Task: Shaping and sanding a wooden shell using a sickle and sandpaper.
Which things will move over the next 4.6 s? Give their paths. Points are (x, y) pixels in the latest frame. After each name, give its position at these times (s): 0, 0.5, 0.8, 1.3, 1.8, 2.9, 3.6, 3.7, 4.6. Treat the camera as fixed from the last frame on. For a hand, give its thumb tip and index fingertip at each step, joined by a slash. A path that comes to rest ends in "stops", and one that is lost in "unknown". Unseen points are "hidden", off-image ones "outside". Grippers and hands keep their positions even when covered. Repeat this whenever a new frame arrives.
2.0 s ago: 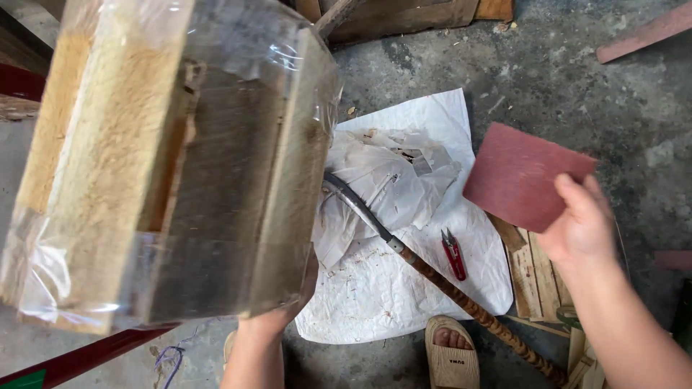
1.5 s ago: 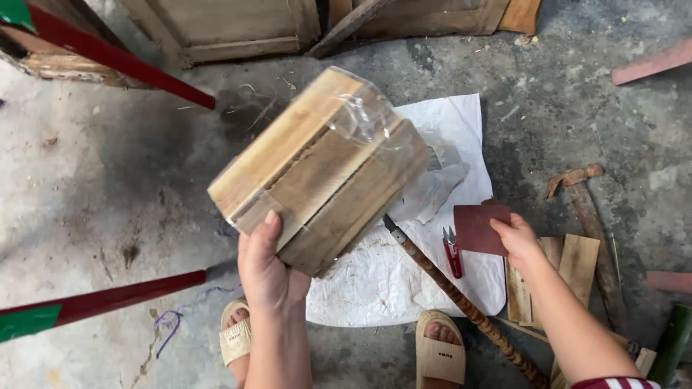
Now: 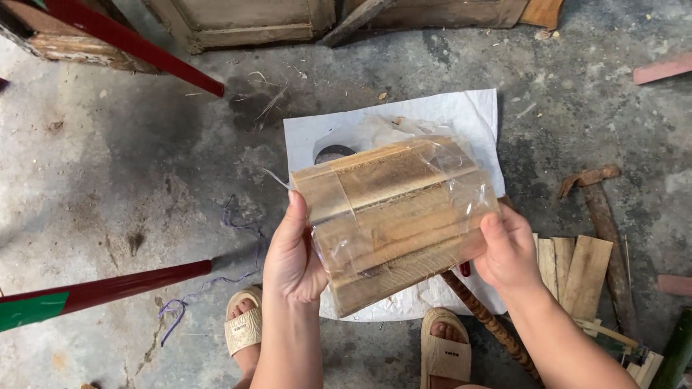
taped wooden slat shell: (394, 221) (423, 223) (424, 226) (432, 230) (433, 229) (433, 212) (440, 209) (449, 208) (376, 206)
left hand: (299, 186)/(329, 178) (300, 215)/(353, 183) (343, 275)/(365, 202) (372, 307)/(375, 227) (374, 302)/(376, 225) (376, 300)/(381, 282) (327, 291)/(373, 284) (285, 261)/(381, 242) (314, 242)/(297, 201)
right hand: (486, 211)/(469, 216) (520, 232)/(500, 229) (529, 250)/(516, 255) (541, 259)/(522, 271) (541, 262)/(524, 274) (527, 269)/(515, 273) (528, 264)/(519, 267) (535, 266)/(526, 273) (501, 247)/(495, 210)

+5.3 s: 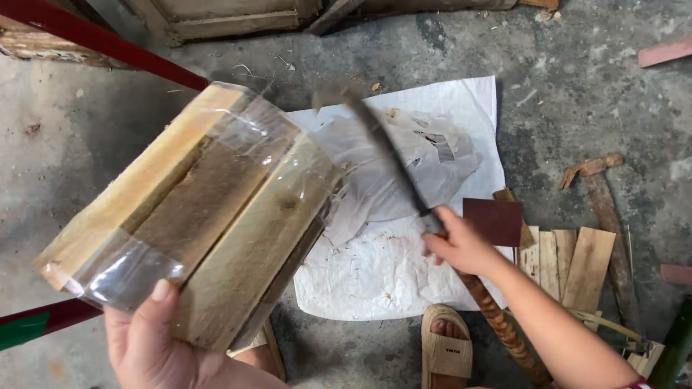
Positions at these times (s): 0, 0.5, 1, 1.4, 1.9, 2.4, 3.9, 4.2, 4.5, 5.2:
taped wooden slat shell: (197, 219) (360, 186) (360, 182) (357, 195) (359, 191) (358, 200) (366, 196) (360, 199) (363, 204) (365, 205)
sickle with patterned wooden handle: (430, 221) (468, 265) (466, 272) (474, 264) (468, 271) (481, 261) (463, 281) (476, 262) stops
left hand: (174, 285)/(118, 240) (346, 210)/(333, 194) (357, 233)/(347, 222) (348, 248)/(335, 230) (349, 249)/(337, 237) (355, 262)/(341, 248) (360, 265)/(349, 254) (356, 268)/(342, 253) stops
right hand: (424, 239)/(425, 228) (462, 286)/(468, 261) (451, 285)/(462, 266) (461, 275)/(473, 256) (458, 278)/(468, 263) (467, 273)/(479, 257) (453, 287)/(463, 272) (459, 274)/(474, 262) stops

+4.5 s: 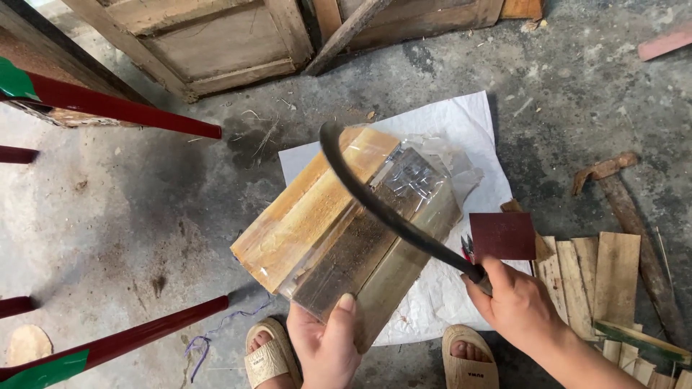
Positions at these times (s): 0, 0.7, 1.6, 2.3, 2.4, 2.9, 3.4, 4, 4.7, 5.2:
taped wooden slat shell: (348, 231) (351, 232) (349, 232) (350, 233) (354, 231) (348, 234) (337, 239) (275, 247) (314, 255) (337, 258)
sickle with patterned wooden handle: (477, 273) (475, 276) (466, 290) (457, 298) (456, 302) (472, 272) (484, 274) (457, 241) stops
left hand: (346, 298)/(332, 277) (347, 294)/(335, 277) (346, 293)/(335, 285) (345, 286)/(335, 276) (348, 289)/(338, 288) (349, 292)/(334, 270) (322, 277)/(315, 259) (246, 301)/(233, 279) (287, 320)/(274, 293) (329, 322)/(319, 288)
right hand: (467, 284)/(477, 272) (468, 289)/(479, 274) (462, 297)/(472, 278) (457, 305)/(463, 288) (455, 309)/(460, 290) (463, 287)/(475, 271) (471, 285)/(486, 262) (453, 255)/(463, 236) (455, 238)/(460, 221) (420, 263)/(419, 252)

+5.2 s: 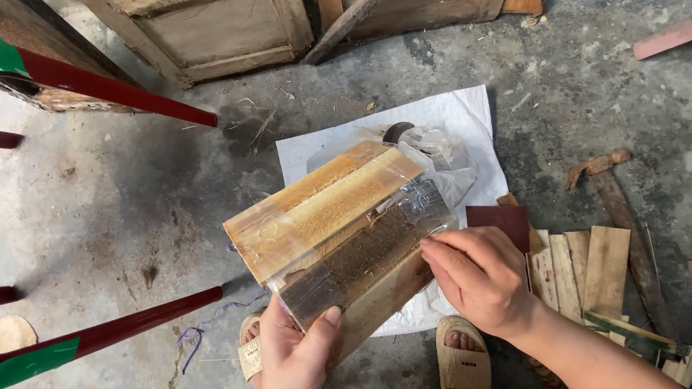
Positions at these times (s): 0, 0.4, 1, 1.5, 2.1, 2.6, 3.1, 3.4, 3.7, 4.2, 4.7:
taped wooden slat shell: (341, 246) (348, 247) (318, 238) (346, 235) (357, 223) (362, 225) (385, 220) (407, 273) (404, 272) (338, 227) (315, 195)
dark red sandpaper sheet: (497, 228) (497, 228) (498, 227) (501, 222) (424, 224) (434, 227) (664, 188) (664, 263) outside (355, 298) (362, 259)
left hand: (332, 311)/(322, 277) (344, 309)/(333, 272) (311, 291)/(296, 268) (331, 289)/(318, 265) (375, 285)/(359, 260) (373, 290)/(359, 260) (379, 271)/(367, 254) (394, 313)/(381, 295) (372, 331)/(346, 286) (344, 295)/(324, 249) (336, 282)/(320, 232)
right hand: (425, 251)/(425, 241) (417, 262)/(420, 253) (511, 203)/(513, 187) (504, 228)/(511, 222) (422, 269)/(403, 250) (418, 259)/(417, 244) outside/(680, 163) outside/(687, 215) outside/(677, 381) (391, 301)/(348, 285) (397, 280)/(356, 242)

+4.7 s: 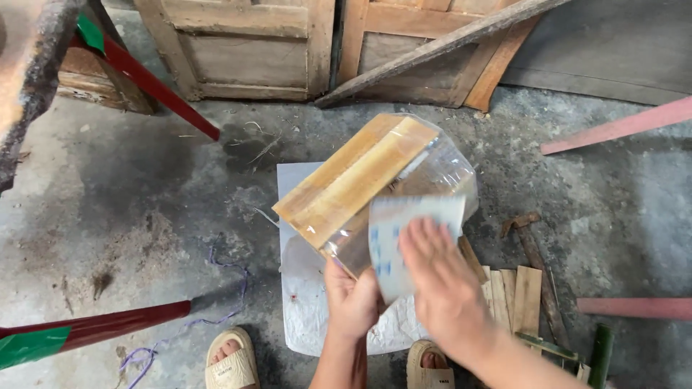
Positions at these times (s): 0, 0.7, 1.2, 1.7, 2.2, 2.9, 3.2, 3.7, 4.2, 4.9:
taped wooden slat shell: (376, 197) (392, 212) (399, 219) (393, 221) (391, 218) (396, 226) (398, 218) (394, 217) (385, 222) (386, 218)
dark red sandpaper sheet: (414, 243) (422, 251) (455, 228) (455, 226) (439, 240) (435, 247) (416, 253) (409, 245) (440, 228) (437, 227)
left hand: (384, 264)/(375, 224) (394, 263)/(385, 239) (399, 271)/(388, 247) (395, 272)/(381, 245) (388, 272)/(376, 245) (383, 274)/(368, 246) (384, 270)/(371, 238) (384, 268)/(371, 240) (378, 279)/(364, 251) (380, 280)/(368, 249)
right hand: (429, 265)/(411, 230) (436, 269)/(422, 239) (449, 266)/(439, 236) (452, 257)/(439, 227) (445, 252)/(440, 225) (432, 253)/(442, 231) (422, 263)/(433, 240) (419, 266)/(422, 241) (429, 254)/(434, 236) (429, 253)/(434, 234)

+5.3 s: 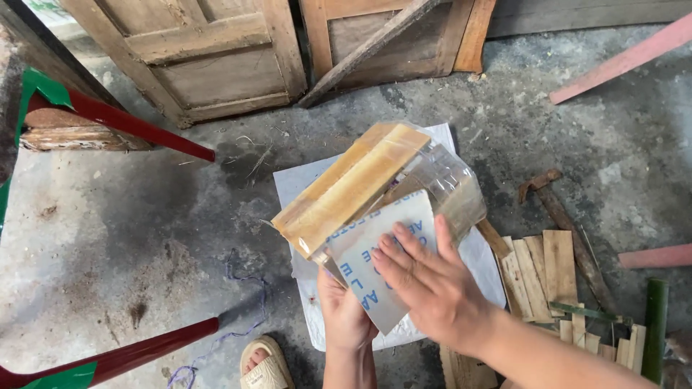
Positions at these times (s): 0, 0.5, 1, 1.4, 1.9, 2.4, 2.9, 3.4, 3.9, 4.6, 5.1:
taped wooden slat shell: (378, 211) (377, 210) (370, 210) (374, 217) (371, 211) (355, 214) (345, 215) (333, 215) (346, 212) stops
dark red sandpaper sheet: (384, 257) (385, 264) (387, 250) (399, 248) (386, 259) (503, 181) (492, 191) (481, 197) (531, 176) stops
left hand: (372, 273)/(357, 247) (371, 274)/(358, 244) (369, 270)/(354, 241) (372, 274)/(355, 245) (374, 274)/(362, 247) (356, 273)/(338, 246) (343, 281)/(321, 250) (335, 284)/(310, 252) (343, 282)/(324, 252) (351, 285)/(335, 253) (350, 286)/(335, 251)
right hand: (400, 279)/(393, 241) (410, 270)/(392, 247) (405, 261)/(389, 241) (416, 253)/(403, 232) (411, 260)/(397, 239) (521, 194)/(519, 153) (517, 204)/(504, 169) (506, 214)/(492, 181) (545, 202)/(549, 153) (543, 203)/(549, 155) (542, 202)/(554, 153)

